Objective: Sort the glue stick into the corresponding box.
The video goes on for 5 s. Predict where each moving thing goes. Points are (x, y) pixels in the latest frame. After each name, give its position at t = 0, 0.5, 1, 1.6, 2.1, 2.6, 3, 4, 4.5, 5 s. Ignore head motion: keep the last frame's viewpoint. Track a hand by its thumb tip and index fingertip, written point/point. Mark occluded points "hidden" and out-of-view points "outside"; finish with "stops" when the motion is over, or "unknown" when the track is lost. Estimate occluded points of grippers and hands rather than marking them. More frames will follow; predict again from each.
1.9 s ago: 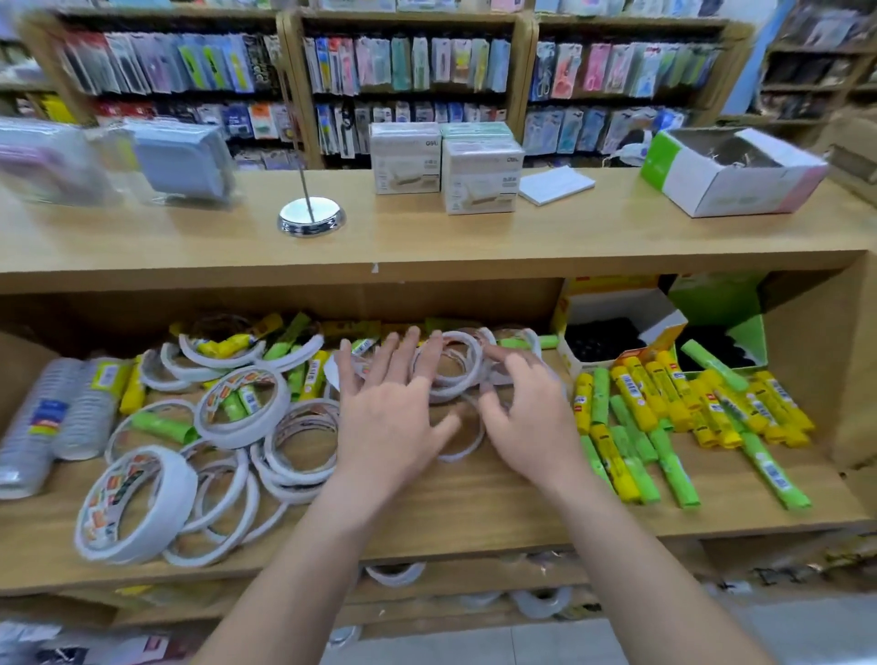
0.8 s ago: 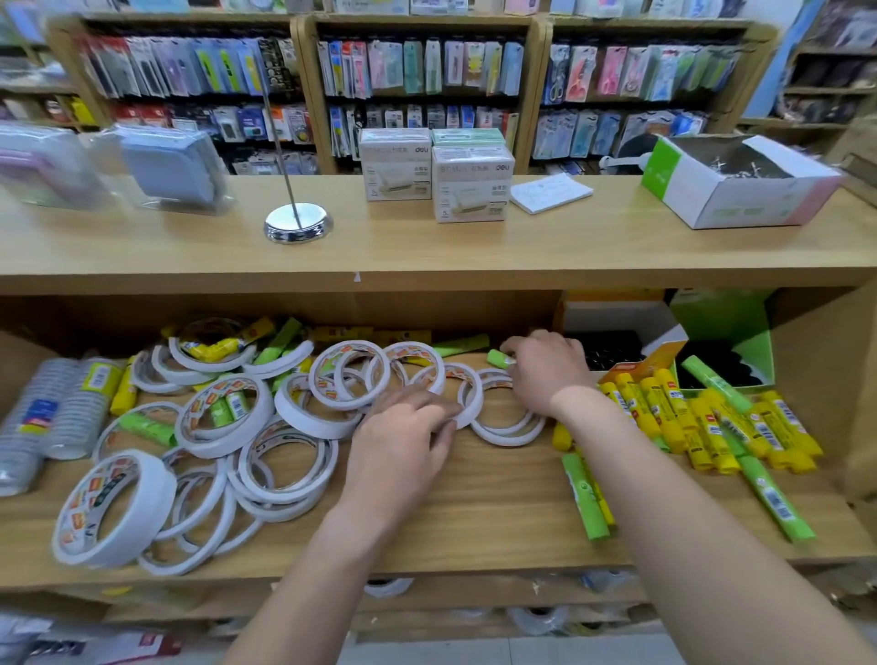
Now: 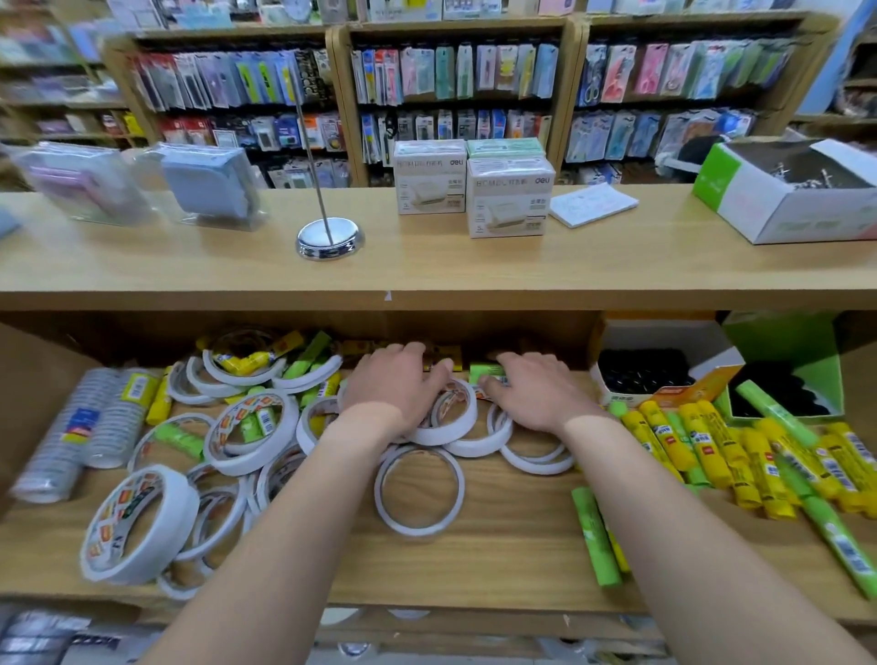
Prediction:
green glue sticks: (485, 372) (488, 364) (498, 354) (644, 496) (655, 512) (646, 504) (647, 475) stops
yellow glue stick: (445, 357) (457, 371) (454, 361) (550, 508) (611, 517) (604, 529) (627, 536) (609, 540) (569, 544) hidden
left hand: (445, 360)/(422, 357) (445, 364)/(427, 372) (448, 359)/(437, 353) (542, 509)/(529, 492) (591, 510)/(577, 466) (652, 609)/(602, 516) (682, 608)/(623, 502) (638, 580)/(587, 493) (592, 580)/(578, 482) (416, 503)/(385, 417)
right hand: (479, 373)/(493, 354) (481, 374)/(500, 366) (496, 363)/(508, 344) (646, 530)/(656, 483) (676, 530)/(684, 489) (682, 545)/(663, 500) (714, 569)/(730, 543) (685, 564)/(667, 523) (654, 569)/(662, 532) (447, 449)/(448, 400)

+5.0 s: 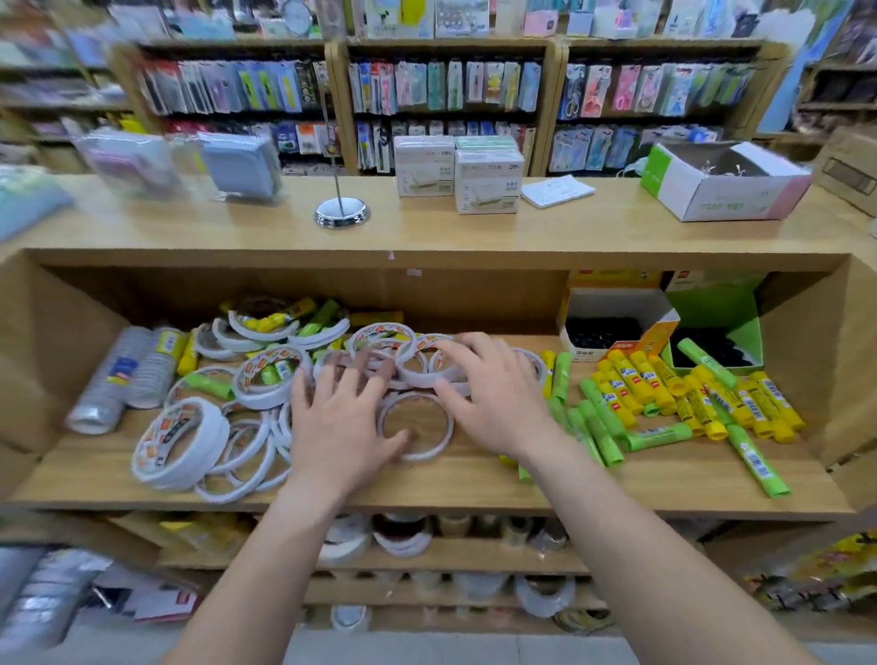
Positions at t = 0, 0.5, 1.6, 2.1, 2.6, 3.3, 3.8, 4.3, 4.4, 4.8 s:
green glue stick: hidden (368, 331) (383, 333) (381, 324) (239, 342) (262, 361) (215, 356) (194, 374) (204, 374) (217, 367)
yellow glue stick: hidden (392, 322) (392, 322) (392, 322) (351, 337) (305, 356) (358, 362) (233, 352) (237, 355) (242, 359)
green glue sticks: (275, 372) (275, 372) (275, 372) (275, 372) (275, 372) (275, 372) (275, 372) (270, 361) (269, 359) (265, 351)
white tape roll: (271, 376) (271, 376) (271, 376) (271, 376) (271, 376) (291, 377) (376, 335) (380, 342) stops
left hand: (412, 431)/(386, 362) (387, 407)/(364, 373) (373, 325)/(372, 324) (374, 318)/(374, 325) (260, 342)/(226, 355) (285, 358)/(261, 352) (230, 356)/(216, 354) (223, 376)/(199, 379) (236, 376)/(200, 373) (252, 383)/(213, 359)
right hand: (438, 376)/(438, 344) (396, 379)/(399, 355) (393, 339)/(422, 334) (407, 325)/(419, 316) (369, 333)/(378, 341) (299, 377)/(306, 359) (388, 374)/(379, 357) (234, 363)/(277, 356) (239, 363)/(282, 353) (244, 369)/(280, 351)

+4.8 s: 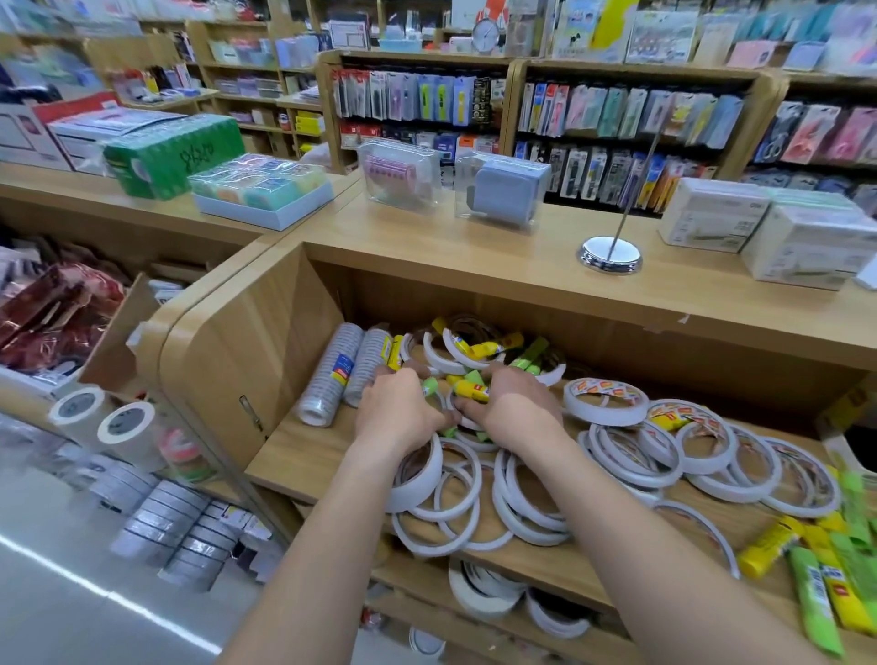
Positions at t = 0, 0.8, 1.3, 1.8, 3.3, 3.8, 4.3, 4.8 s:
green glue stick: (429, 387) (414, 364) (485, 349) (536, 363) (848, 495) stops
green glue stick: hidden (440, 402) (502, 398) (556, 417) (875, 509) stops
yellow glue stick: (470, 389) (499, 361) (536, 361) (593, 369) outside outside stops
green glue sticks: (474, 380) (479, 372) (523, 399) (584, 413) outside outside stops
left hand: (463, 413)/(420, 375) (438, 365)/(431, 365) (518, 352)/(518, 338) (585, 361)/(574, 357) outside outside outside outside
right hand: (456, 395)/(486, 381) (472, 370)/(490, 367) (506, 368)/(529, 395) (569, 380)/(584, 398) outside outside outside outside

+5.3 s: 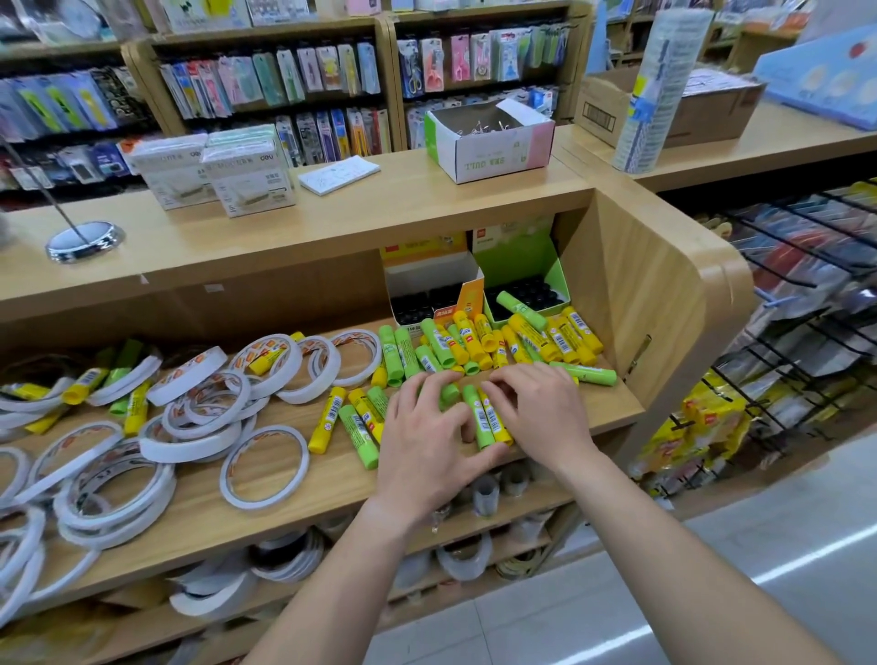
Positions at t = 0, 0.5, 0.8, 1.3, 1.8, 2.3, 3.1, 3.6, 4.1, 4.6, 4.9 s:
yellow glue stick: (269, 359) (269, 359) (269, 359) (269, 359) (269, 359) (267, 366) (347, 367) (406, 367) (419, 376) stops
left hand: (504, 442)/(461, 442) (483, 427)/(464, 418) (341, 428)/(333, 412) (239, 493)/(231, 471) (249, 418)/(236, 401) (239, 409)/(219, 411) (243, 410)/(220, 410) (361, 456)/(339, 413) (376, 441)/(358, 398) (377, 445)/(345, 398) (373, 457)/(339, 408)
right hand: (489, 382)/(495, 387) (517, 400)/(507, 394) (401, 411)/(397, 403) (312, 447)/(302, 435) (258, 366)/(265, 328) (252, 363)/(282, 341) (270, 346)/(284, 329) (401, 409)/(406, 374) (413, 431)/(421, 399) (409, 428)/(424, 373) (408, 430)/(428, 376)

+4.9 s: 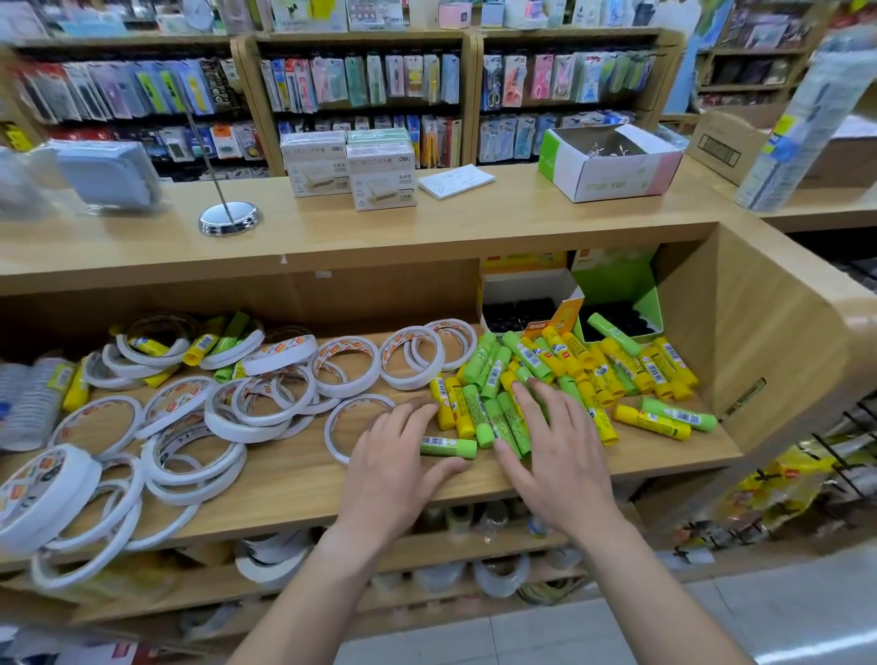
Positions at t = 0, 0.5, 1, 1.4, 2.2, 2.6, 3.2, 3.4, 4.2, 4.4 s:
yellow glue stick: (513, 385) (522, 402) (522, 402) (522, 402) (522, 402) (522, 402) (522, 402) (522, 402) hidden hidden
green glue stick: (448, 447) (451, 458) (458, 460) (442, 478) (427, 448) (434, 439) stops
green glue stick: (678, 414) (678, 414) (653, 413) (650, 417) (624, 416) (630, 419) (621, 428) (621, 428) hidden hidden
yellow glue stick: (652, 422) (641, 424) (630, 426) (633, 422) (608, 410) (614, 418) (600, 427) (600, 427) hidden hidden
left hand: (466, 457)/(432, 404) (461, 472)/(440, 413) (478, 463)/(461, 421) (467, 483)/(442, 433) (436, 482)/(435, 415) (438, 481)/(434, 422) (218, 460)/(189, 407) (170, 447)/(158, 404) (140, 344)/(114, 325) (138, 341)/(109, 327)
right hand: (501, 437)/(522, 386) (594, 445)/(628, 410) (653, 442)/(658, 414) (651, 433)/(659, 406) (617, 419)/(620, 403) (613, 433)/(631, 404) (257, 429)/(271, 377) (190, 435)/(202, 395) (204, 355)/(185, 330) (198, 345)/(182, 324)

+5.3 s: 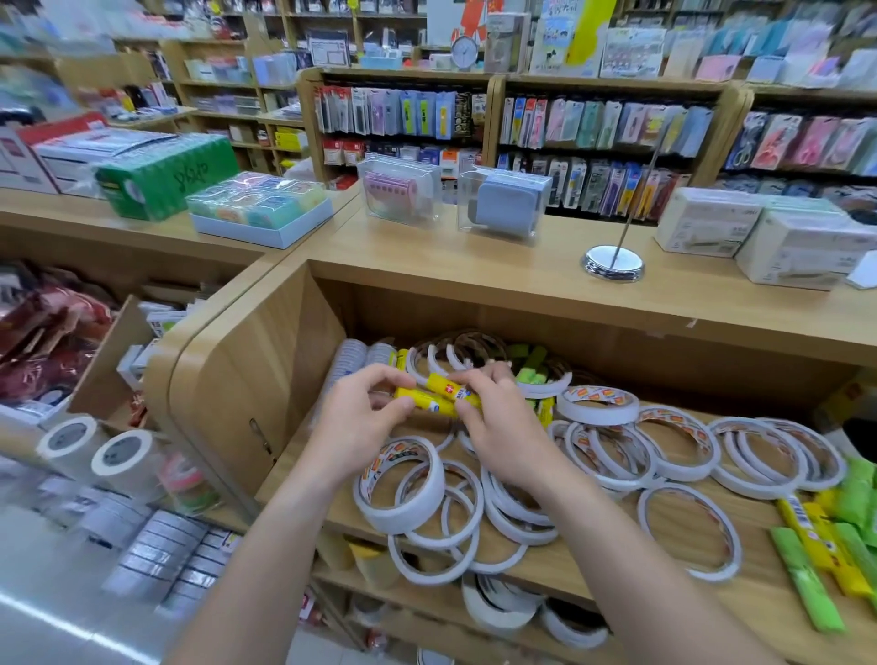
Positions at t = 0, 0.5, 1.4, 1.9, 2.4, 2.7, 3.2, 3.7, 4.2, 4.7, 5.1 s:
yellow glue stick: (425, 402) (416, 367) (456, 392) (478, 401) (480, 356) (540, 373) (645, 373) (590, 401) (626, 405) stops
yellow glue stick: (403, 361) (404, 364) (405, 369) (413, 365) (424, 352) (515, 400) (631, 385) (589, 402) (627, 408) stops
yellow glue stick: hidden hidden hidden hidden hidden hidden hidden (523, 381) (533, 377) (541, 370) (556, 367)
left hand: (410, 403)/(416, 389) (396, 381)/(397, 357) (402, 386)/(397, 383) (436, 372)/(409, 355) (427, 357)/(413, 361) (514, 403)/(528, 400) (579, 389)/(568, 378) (501, 374)/(487, 364) (531, 381)/(517, 364) (533, 371)/(518, 374) (557, 371)/(542, 356)
right hand: (455, 395)/(446, 371) (434, 375)/(427, 355) (480, 393)/(455, 374) (498, 402)/(478, 382) (476, 368)/(478, 348) (521, 378)/(519, 391) (629, 387)/(631, 386) (605, 412)/(603, 381) (635, 417)/(640, 390) stops

